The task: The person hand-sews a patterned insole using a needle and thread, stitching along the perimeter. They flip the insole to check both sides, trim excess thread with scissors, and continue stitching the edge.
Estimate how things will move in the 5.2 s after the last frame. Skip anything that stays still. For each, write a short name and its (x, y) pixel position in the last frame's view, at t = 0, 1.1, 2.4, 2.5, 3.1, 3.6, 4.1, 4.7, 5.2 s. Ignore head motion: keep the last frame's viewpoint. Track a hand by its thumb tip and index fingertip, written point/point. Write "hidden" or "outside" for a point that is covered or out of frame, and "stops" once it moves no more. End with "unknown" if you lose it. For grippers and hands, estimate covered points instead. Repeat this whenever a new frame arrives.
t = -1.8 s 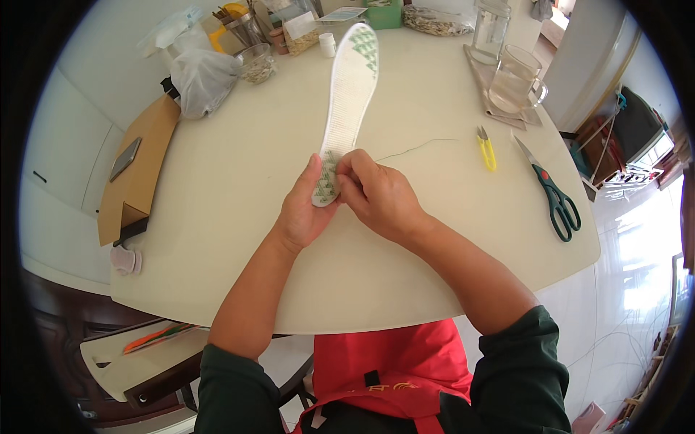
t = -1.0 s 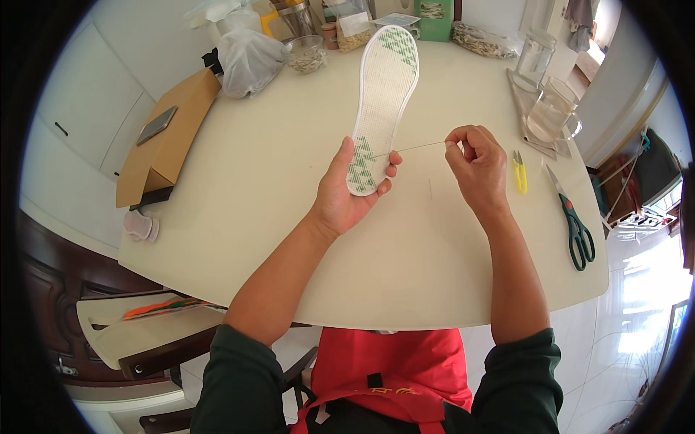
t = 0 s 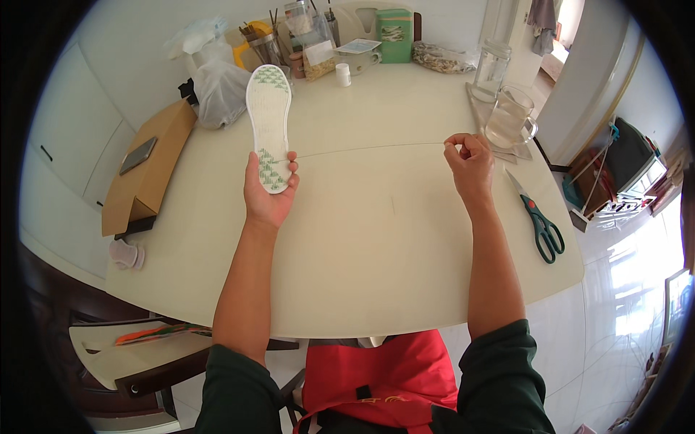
patterned insole: (270, 128) (349, 128) (328, 157) (329, 161) (312, 248) (311, 276) (310, 269) stops
green thread with needle: (371, 146) (357, 198) (356, 205) (358, 212) (330, 332) (314, 327) (281, 313) (237, 347) (258, 331)
left hand: (253, 151)/(279, 143) (325, 171)/(362, 167) (332, 190)/(328, 170) (332, 200)/(329, 178) (303, 297)/(300, 281) (306, 326)/(305, 321) (247, 304)/(266, 302) (183, 352)/(201, 339) (249, 335)/(234, 315)
right hand: (449, 147)/(449, 146) (352, 200)/(360, 185) (376, 209)/(381, 219) (376, 214)/(379, 225) (372, 386)/(368, 387) (350, 352)/(344, 346) (327, 291)/(320, 281) stops

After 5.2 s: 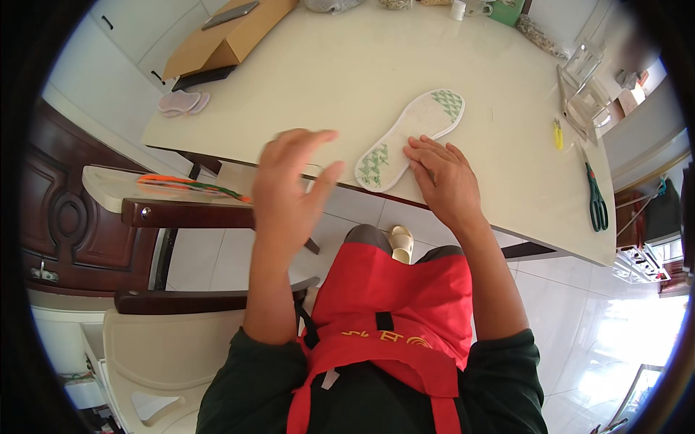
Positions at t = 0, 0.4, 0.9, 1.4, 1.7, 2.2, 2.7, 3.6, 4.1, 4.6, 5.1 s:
patterned insole: (408, 135) (411, 132) (412, 132) (413, 129) (422, 116) (416, 126) (429, 145) (399, 276) (372, 316) (385, 302) (405, 308)
green thread with needle: (353, 163) (380, 163) (386, 157) (407, 118) (394, 121) (403, 114) (397, 112) (393, 306) (385, 319) (420, 291) (405, 281)
left hand: (339, 165)/(333, 137) (371, 157)/(369, 151) (377, 143)/(377, 156) (390, 124)/(402, 119) (389, 121)/(404, 113) (395, 111)/(412, 102) (387, 101)/(400, 91) (377, 370)/(399, 295) (338, 289)/(364, 290) (368, 252)/(380, 265) (404, 260)/(407, 246)
right hand: (419, 161)/(413, 152) (418, 162)/(412, 153) (418, 161)/(412, 153) (416, 158)/(412, 151) (402, 146)/(398, 142) (401, 155)/(395, 151) (400, 150)/(400, 145) (398, 315)/(393, 307) (405, 337)/(402, 333) (463, 306)/(464, 304) (409, 291)/(409, 280)

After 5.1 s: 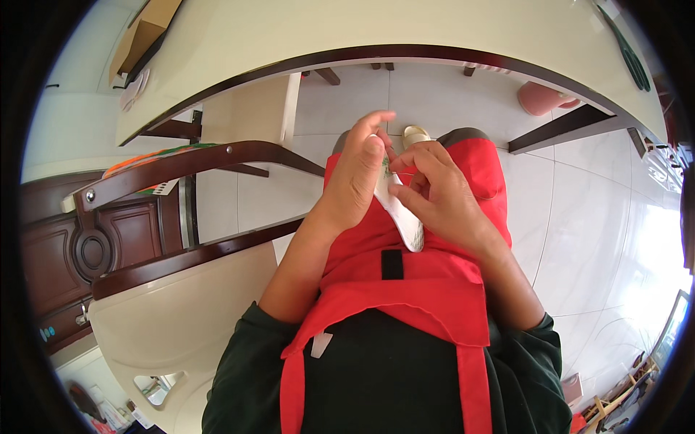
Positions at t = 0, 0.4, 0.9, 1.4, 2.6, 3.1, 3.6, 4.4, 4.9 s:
patterned insole: (400, 210) (401, 188) (395, 185) (401, 183) (389, 179) (361, 170) (362, 174) (347, 183) (324, 9)
green thread with needle: (395, 174) (412, 163) (406, 167) (409, 166) (425, 161) (452, 148) (415, 166) (394, 156) outside
left hand: (371, 138)/(388, 126) (411, 193)/(401, 148) (398, 189)/(393, 159) (404, 188)/(403, 170) (380, 176)/(385, 148) (343, 154)/(357, 135) (345, 154)/(361, 138) (315, 146)/(337, 129) outside
right hand: (405, 186)/(401, 171) (417, 171)/(419, 175) (418, 172)/(415, 171) (419, 171)/(418, 166) (456, 164)/(457, 159) (503, 155)/(504, 155) (457, 164)/(450, 144) (442, 157)/(437, 156) (493, 122)/(466, 125)

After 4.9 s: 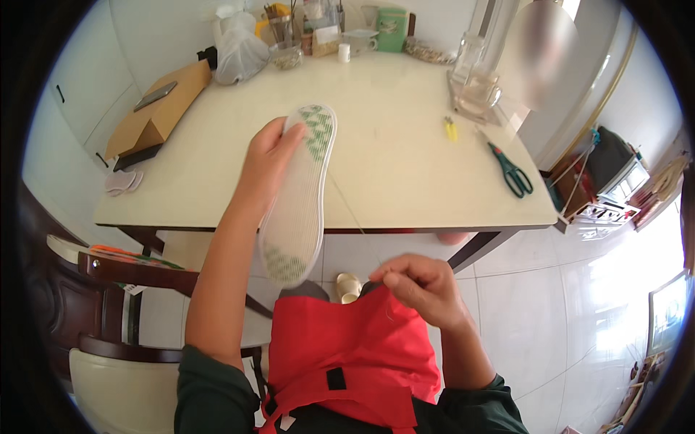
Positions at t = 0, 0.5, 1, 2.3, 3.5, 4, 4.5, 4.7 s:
patterned insole: (299, 195) (333, 202) (331, 204) (330, 210) (330, 210) (330, 210) (331, 208) (328, 214)
green-handled scissors: (507, 167) (507, 167) (503, 158) (411, 184) (401, 186) (497, 167) (491, 163) (494, 170)
green thread with needle: (347, 206) (349, 193) (329, 206) (325, 212) (326, 212) (327, 210) (324, 207) (302, 195)
left hand: (301, 142)/(301, 133) (353, 172)/(354, 164) (336, 141)/(331, 150) (340, 142)/(334, 156) (343, 145)/(333, 156) (341, 143)/(332, 153) (332, 135)/(326, 149) (354, 166)/(350, 168)
right hand: (389, 273)/(376, 276) (303, 237)/(299, 231) (510, 163)/(515, 160) (423, 219)/(438, 184) (414, 218)/(427, 194) (502, 185)/(512, 161) (495, 173)/(498, 160) (404, 191)/(400, 156)

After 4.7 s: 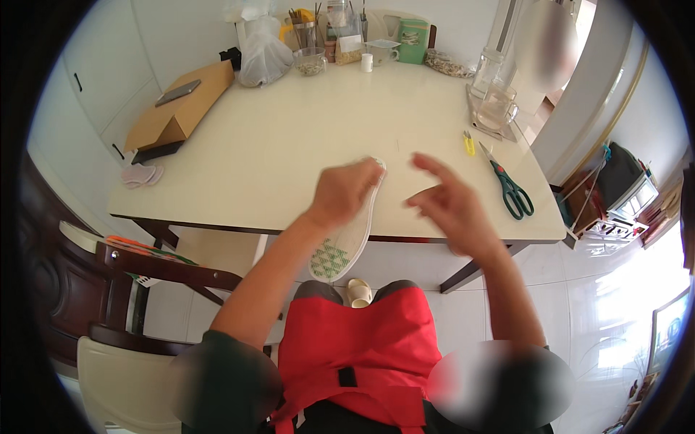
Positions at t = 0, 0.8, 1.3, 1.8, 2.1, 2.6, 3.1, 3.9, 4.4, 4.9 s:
patterned insole: (350, 226) (350, 226) (350, 226) (350, 226) (350, 226) (302, 196) (205, 190) stops
green thread with needle: (320, 200) (235, 152) (261, 151) (297, 137) (322, 129) (308, 139) (308, 139) (378, 179) (446, 223) (412, 110)
left hand: (377, 174)/(372, 177) (195, 53)/(206, 54) (241, 134)/(245, 124) (304, 128)/(283, 125) (325, 114)/(314, 104) (307, 222)/(310, 196) (294, 159)/(280, 143) (417, 193)/(405, 161) (429, 238)/(432, 226) (409, 106)/(405, 105)
right hand: (424, 201)/(421, 168) (457, 192)/(454, 196) (450, 190)/(451, 195) (448, 195)/(450, 197) (444, 197)/(447, 198) (398, 147)/(404, 148) (407, 162)/(413, 157) (529, 188)/(529, 191) (526, 187)/(527, 189) (520, 188)/(522, 191)

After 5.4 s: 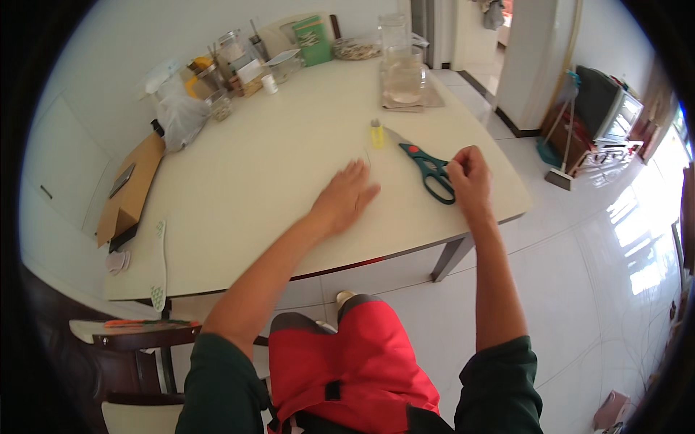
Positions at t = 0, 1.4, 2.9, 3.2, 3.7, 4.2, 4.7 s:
patterned insole: (159, 266) (159, 266) (161, 264) (158, 271) (181, 319) (219, 274) (217, 261)
left hand: (373, 191)/(365, 169) (373, 123)/(374, 97) (186, 296)/(169, 280) (155, 294)/(147, 288) (128, 271)/(130, 259) (230, 313)/(232, 293) (233, 306)/(226, 288)
right hand: (455, 164)/(459, 165) (458, 158)/(461, 159) (428, 153)/(418, 153) (288, 272)/(286, 278) (253, 363)/(254, 370) (265, 323)/(263, 326) (307, 320)/(301, 325)

